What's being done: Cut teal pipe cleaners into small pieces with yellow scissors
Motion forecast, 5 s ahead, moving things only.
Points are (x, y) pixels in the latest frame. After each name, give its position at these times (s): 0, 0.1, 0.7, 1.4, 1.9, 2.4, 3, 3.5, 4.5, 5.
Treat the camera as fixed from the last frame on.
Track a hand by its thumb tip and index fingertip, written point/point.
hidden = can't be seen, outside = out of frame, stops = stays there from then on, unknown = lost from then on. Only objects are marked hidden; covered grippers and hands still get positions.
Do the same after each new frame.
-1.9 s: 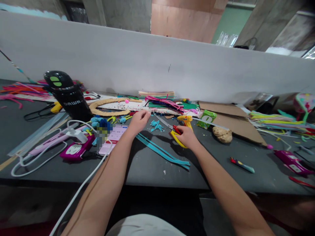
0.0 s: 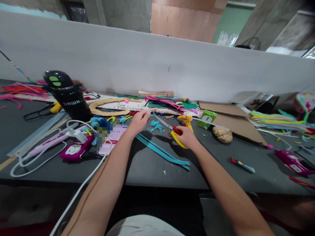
teal pipe cleaner flower with green stem: (150, 113) (150, 113) (151, 114) (151, 114) (150, 114) (150, 114) (151, 114) (150, 114) (136, 116) (134, 120)
left hand: (150, 113)/(148, 121) (150, 113)/(148, 121) (150, 113)/(148, 121) (150, 113)/(148, 121) (150, 113)/(148, 121) (150, 113)/(148, 121) (150, 113)/(148, 120) (151, 113)/(148, 121) (141, 119)/(140, 122) (151, 128)/(152, 128)

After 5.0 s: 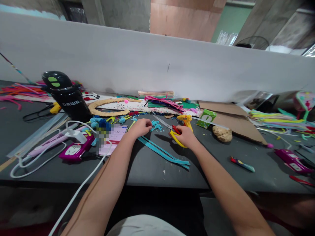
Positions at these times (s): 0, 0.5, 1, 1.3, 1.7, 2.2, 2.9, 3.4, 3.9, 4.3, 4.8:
small teal pipe cleaner piece: hidden hidden (151, 125) (151, 125) (150, 119) (151, 116) stops
left hand: (151, 128)/(152, 128) (152, 128)/(151, 128) (152, 128)/(151, 128) (150, 127)/(151, 128) (151, 120)/(151, 119) (152, 117)/(151, 121) stops

